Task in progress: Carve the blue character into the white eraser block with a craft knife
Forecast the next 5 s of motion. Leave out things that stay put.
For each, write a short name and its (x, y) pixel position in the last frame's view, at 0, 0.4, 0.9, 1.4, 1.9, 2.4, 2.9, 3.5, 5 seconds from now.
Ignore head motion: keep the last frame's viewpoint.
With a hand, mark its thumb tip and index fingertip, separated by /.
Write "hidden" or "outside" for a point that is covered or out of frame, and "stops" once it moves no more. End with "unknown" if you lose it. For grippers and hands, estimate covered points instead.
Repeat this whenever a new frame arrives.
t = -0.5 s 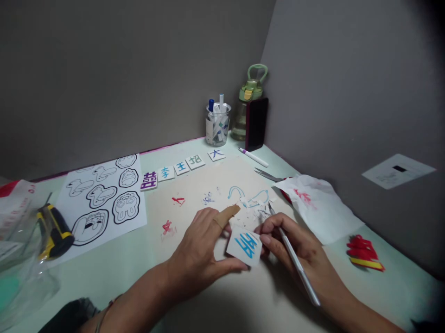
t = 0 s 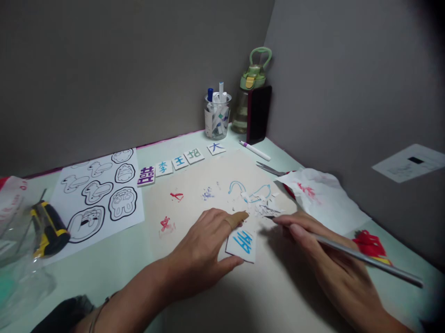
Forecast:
silver craft knife: (344, 251) (326, 269) (328, 281) (323, 280) (324, 288) (326, 290) (322, 292) (326, 252) (319, 277)
left hand: (239, 256)/(249, 216) (237, 258)/(249, 218) (235, 255)/(246, 216) (238, 257)/(244, 216) (239, 260)/(244, 217) (240, 262)/(243, 217) (242, 264)/(244, 218) (239, 255)/(239, 203) (237, 250)/(247, 218)
right hand: (291, 225)/(274, 224) (278, 243)/(273, 251) (276, 249)/(275, 260) (273, 251)/(273, 262) (273, 252)/(272, 263) (274, 253)/(275, 266) (273, 253)/(273, 265) (278, 237)/(278, 239) (269, 260)/(269, 269)

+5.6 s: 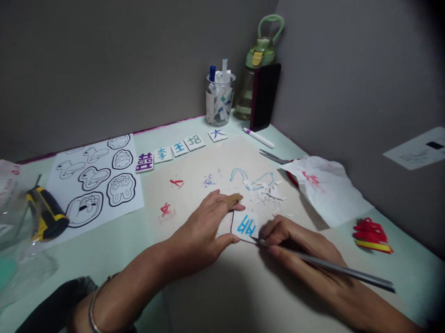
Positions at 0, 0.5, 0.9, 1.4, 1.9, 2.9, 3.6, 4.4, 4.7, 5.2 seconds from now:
silver craft knife: (323, 263) (323, 263) (328, 270) (323, 263) (319, 251) (331, 271) (323, 263) (333, 274) (329, 277) (330, 281)
right hand: (271, 243)/(273, 256) (271, 243)/(275, 258) (274, 249)/(274, 259) (274, 250)/(274, 259) (273, 242)/(274, 251) (276, 247)/(276, 260) (274, 254)/(276, 267) (277, 258)/(282, 271) (274, 257)/(278, 270) (276, 261)/(274, 274)

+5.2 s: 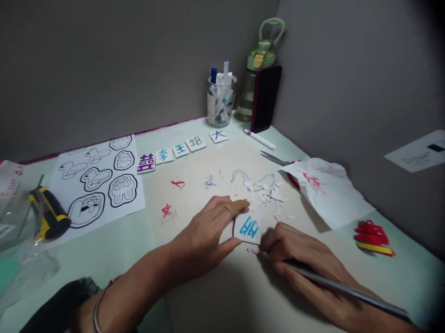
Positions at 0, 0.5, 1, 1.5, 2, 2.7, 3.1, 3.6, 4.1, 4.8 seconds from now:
white eraser block with blue character: (248, 228) (248, 228) (249, 229) (250, 230) (249, 230) (249, 237) stops
silver craft knife: (332, 284) (336, 269) (329, 280) (347, 276) (348, 261) (344, 271) (340, 273) stops
left hand: (240, 238)/(250, 209) (240, 238)/(252, 210) (246, 244)/(255, 206) (241, 233)/(251, 203) (232, 238)/(255, 201) (243, 246)/(259, 214) (248, 251)/(258, 223) stops
right hand: (277, 263)/(275, 276) (279, 243)/(278, 252) (274, 258)/(268, 264) (285, 251)/(284, 261) (285, 237)/(281, 239) (284, 246)/(285, 258) (279, 243)/(279, 255) (279, 244)/(280, 261) stops

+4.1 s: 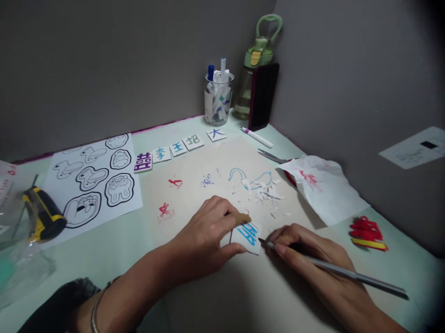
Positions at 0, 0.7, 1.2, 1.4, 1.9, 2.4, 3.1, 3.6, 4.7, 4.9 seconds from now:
white eraser block with blue character: (246, 236) (246, 236) (247, 237) (246, 238) (247, 242) (249, 244) (251, 245) (255, 244) stops
silver craft knife: (332, 267) (333, 269) (332, 268) (332, 268) (330, 266) (332, 269) (331, 276) (331, 269) (331, 285) (330, 283)
left hand: (244, 247)/(252, 222) (244, 246)/(252, 221) (245, 248)/(247, 223) (247, 248)/(245, 225) (251, 270)/(253, 218) (259, 269)/(248, 226) (261, 279)/(247, 229) (257, 275)/(242, 231) (255, 258)/(243, 237) (255, 259)/(261, 213)

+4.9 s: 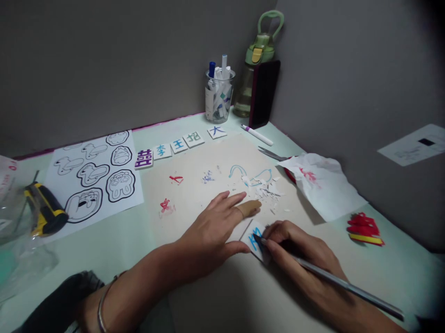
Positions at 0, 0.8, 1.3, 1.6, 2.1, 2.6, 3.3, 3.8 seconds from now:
silver craft knife: (327, 275) (323, 287) (323, 287) (324, 287) (324, 289) (330, 290) (332, 270) (294, 265)
left hand: (254, 253)/(261, 208) (254, 254)/(257, 208) (249, 255)/(262, 212) (245, 246)/(257, 210) (246, 247)/(256, 215) (246, 247)/(254, 217) (249, 238)/(263, 217) (250, 235)/(257, 210)
right hand: (267, 240)/(272, 256) (269, 244)/(272, 260) (266, 245)/(270, 261) (268, 244)/(272, 260) (270, 247)/(274, 263) (270, 248)/(275, 265) (282, 234)/(267, 232) (260, 252)/(259, 230)

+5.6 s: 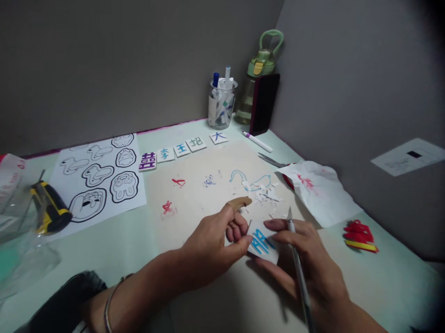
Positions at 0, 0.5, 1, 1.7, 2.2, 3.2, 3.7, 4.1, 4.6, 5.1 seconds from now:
white eraser block with blue character: (263, 243) (260, 239) (259, 239) (249, 238) stops
silver craft knife: (300, 272) (312, 268) (314, 271) (352, 274) (340, 258) (336, 270) (335, 270) (330, 267) stops
left hand: (248, 237)/(250, 202) (250, 233)/(250, 204) (248, 230)/(249, 205) (258, 249)/(250, 205) (257, 263)/(250, 211) (254, 255)/(268, 219) (253, 253)/(270, 219) (250, 247)/(270, 220) stops
right hand: (262, 254)/(270, 240) (275, 240)/(273, 229) (275, 238)/(273, 230) (294, 238)/(278, 233) (285, 237)/(276, 238) (274, 242)/(274, 252) (272, 241)/(274, 253) (272, 243)/(272, 253) (272, 245)/(272, 255) (271, 244)/(273, 257)

